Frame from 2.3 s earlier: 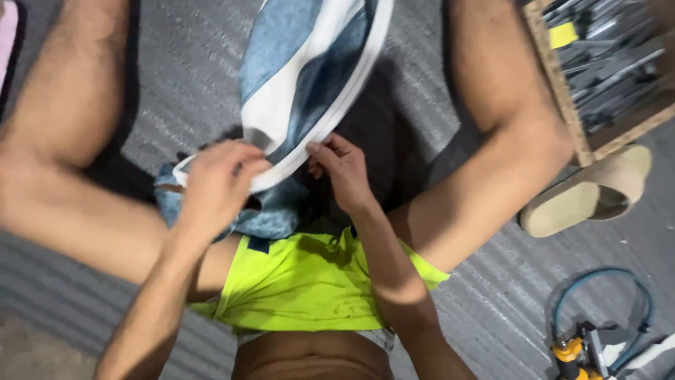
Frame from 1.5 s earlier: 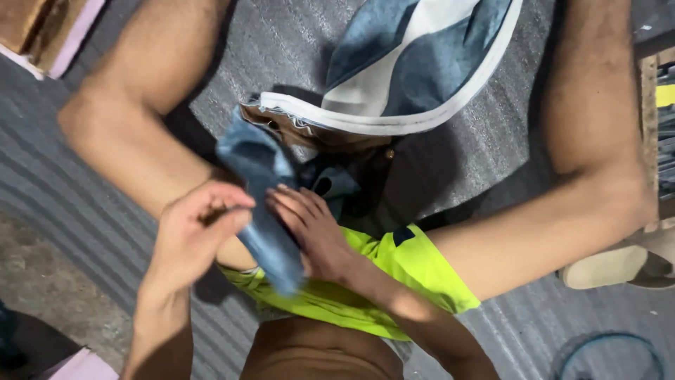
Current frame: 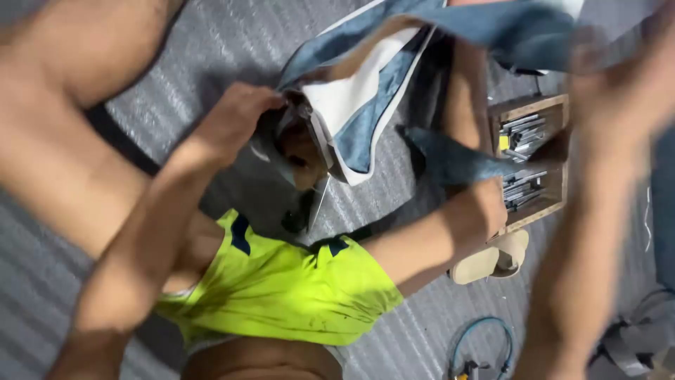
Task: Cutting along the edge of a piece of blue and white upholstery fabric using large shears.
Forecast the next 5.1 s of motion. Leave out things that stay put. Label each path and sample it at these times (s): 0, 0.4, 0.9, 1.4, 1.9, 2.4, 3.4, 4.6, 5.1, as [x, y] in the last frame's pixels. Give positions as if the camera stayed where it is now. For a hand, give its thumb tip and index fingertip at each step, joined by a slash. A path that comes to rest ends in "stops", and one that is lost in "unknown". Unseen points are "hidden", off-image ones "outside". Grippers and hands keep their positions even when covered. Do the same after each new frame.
blue and white upholstery fabric: [369, 84] [380, 90] [370, 99] [373, 109] [377, 107] [360, 144] [334, 173] [326, 167] [319, 166]
left hand: [279, 99]/[283, 115] [256, 99]/[276, 101] [282, 142]/[278, 124] [249, 147]/[253, 146] [256, 163]/[257, 178] [278, 201]/[282, 186] [296, 241]/[290, 236] [320, 217]/[308, 204] [310, 218]/[305, 207]
right hand: [543, 83]/[612, 37] [336, 159]/[342, 142] [343, 155]/[339, 168] [313, 212]/[322, 190] [320, 121]/[305, 115] [363, 198]/[359, 198] [328, 225]/[330, 217] [323, 218]/[319, 212] [320, 216]/[313, 199]

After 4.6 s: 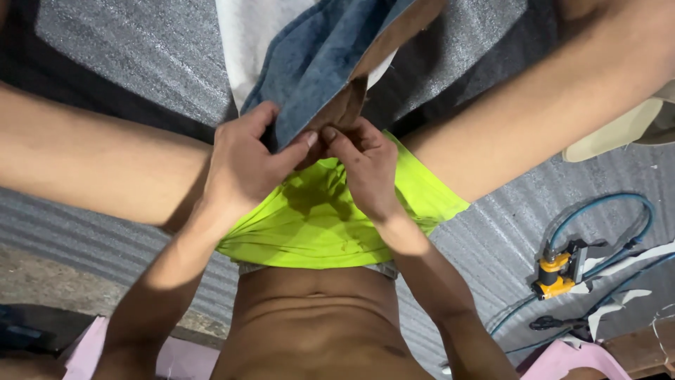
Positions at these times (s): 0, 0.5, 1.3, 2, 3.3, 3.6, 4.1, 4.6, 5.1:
blue and white upholstery fabric: [316, 58] [302, 60] [294, 69] [324, 65] [295, 59] [293, 35] [328, 62] [391, 85] [144, 79]
left hand: [311, 137]/[295, 120] [297, 141]/[293, 125] [285, 143]/[267, 127] [277, 197]/[276, 166] [254, 177]/[245, 156] [247, 166]/[236, 156] [297, 177]/[280, 164] [330, 178]/[323, 156] [170, 199]/[160, 184]
right hand: [330, 133]/[327, 124] [319, 133]/[309, 110] [311, 132]/[300, 120] [340, 115]/[329, 106] [332, 128]/[310, 121] [298, 140]/[274, 132] [270, 197]/[261, 177] [211, 262]/[224, 236] [331, 152]/[351, 135]

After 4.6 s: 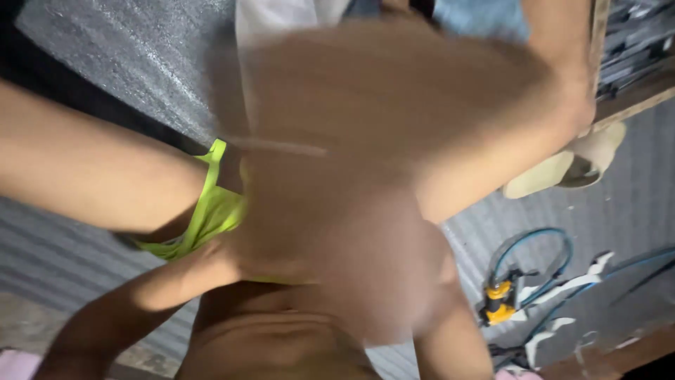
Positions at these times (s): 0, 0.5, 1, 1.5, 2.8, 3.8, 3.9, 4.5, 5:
blue and white upholstery fabric: [369, 116] [118, 81] [154, 110] [121, 116] [178, 103] [182, 138] [191, 137] [190, 145] [180, 144]
large black-handled shears: hidden [348, 107] [330, 101] [367, 146] [329, 209] [302, 231] [298, 232] [273, 220] [258, 232]
left hand: [306, 197]/[301, 176] [133, 206]/[122, 190] outside [42, 248]/[11, 234] [200, 120]/[231, 143] [200, 181]/[225, 209] [212, 184]/[232, 214] [209, 190]/[234, 223] [192, 187]/[224, 217]
right hand: [172, 275]/[189, 249] [306, 170]/[327, 156] [317, 124]/[352, 110] [375, 139]/[369, 134] [336, 199]/[327, 198] [316, 228]/[312, 213] [310, 226]/[307, 213] [279, 195]/[286, 189] [270, 195]/[275, 199]

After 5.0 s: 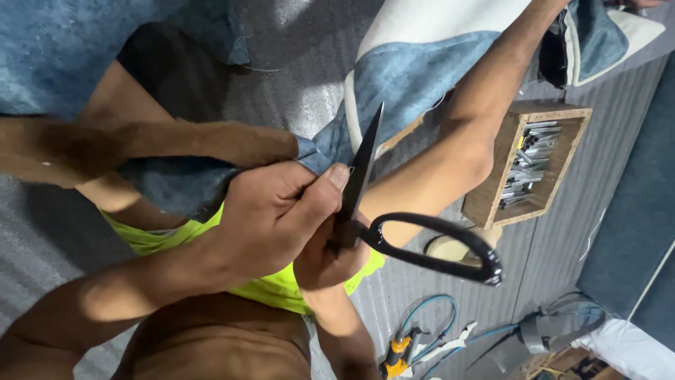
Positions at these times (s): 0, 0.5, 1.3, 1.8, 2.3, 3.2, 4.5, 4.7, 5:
blue and white upholstery fabric: [332, 137] [326, 137] [357, 156] [381, 173] [357, 179] [341, 186] [332, 187] [329, 190] [320, 191]
large black-handled shears: [353, 229] [349, 234] [415, 196] [417, 214] [401, 217] [355, 252] [331, 254] [319, 261] [333, 266]
left hand: [344, 178]/[337, 209] [330, 175]/[319, 203] [358, 189]/[345, 213] [363, 192]/[361, 196] [338, 205]/[337, 210] [340, 222]/[332, 234] [325, 225]/[321, 228] [318, 221]/[321, 226] [315, 223]/[318, 234]
right hand: [340, 197]/[337, 200] [331, 226]/[329, 223] [387, 186]/[382, 196] [395, 200]/[386, 200] [377, 207]/[372, 217] [340, 255]/[334, 243] [310, 251]/[314, 247] [300, 261]/[301, 256] [312, 259]/[309, 253]

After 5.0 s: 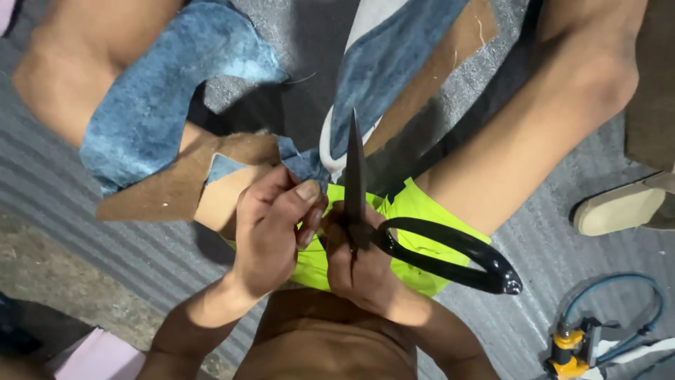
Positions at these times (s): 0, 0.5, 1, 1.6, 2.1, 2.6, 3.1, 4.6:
blue and white upholstery fabric: [306, 153] [324, 159] [329, 150] [311, 143] [318, 142] [310, 140] [304, 140] [337, 152]
large black-handled shears: [361, 232] [397, 177] [407, 164] [422, 213] [380, 223] [373, 238] [369, 228] [412, 183]
left hand: [309, 185]/[317, 196] [325, 188]/[326, 209] [348, 175]/[334, 178] [332, 183]/[315, 196] [341, 198]/[328, 195] [335, 191]/[307, 200] [321, 181]/[299, 196] [336, 180]/[332, 181]
right hand: [335, 227]/[331, 221] [379, 166]/[373, 175] [379, 158]/[373, 176] [399, 201]/[387, 195] [356, 204]/[361, 193] [362, 229]/[357, 201] [346, 217]/[351, 211] [388, 178]/[385, 192]

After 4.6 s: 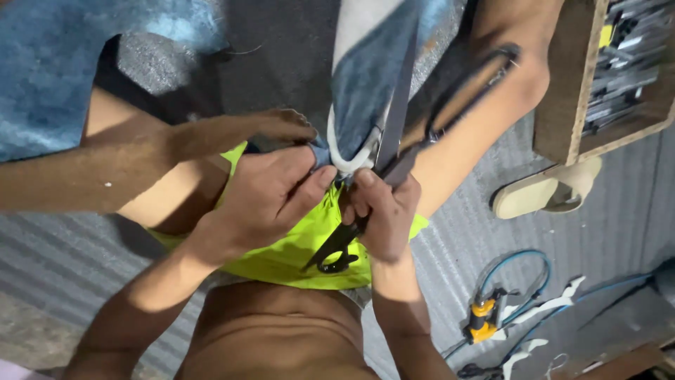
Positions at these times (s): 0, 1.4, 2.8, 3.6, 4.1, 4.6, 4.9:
blue and white upholstery fabric: [322, 142] outside outside [89, 13] [80, 14] outside outside
large black-handled shears: [388, 177] [491, 243] [331, 57] [302, 47] [286, 43] [300, 15] outside
left hand: [329, 171]/[321, 171] outside [262, 8]/[254, 13] outside/[230, 2] outside/[227, 5] outside/[229, 5] outside/[234, 2]
right hand: [366, 172]/[361, 186] [468, 230]/[458, 225] [311, 59]/[303, 59] [282, 50]/[286, 52] [263, 47]/[274, 40] [276, 7]/[284, 2] outside

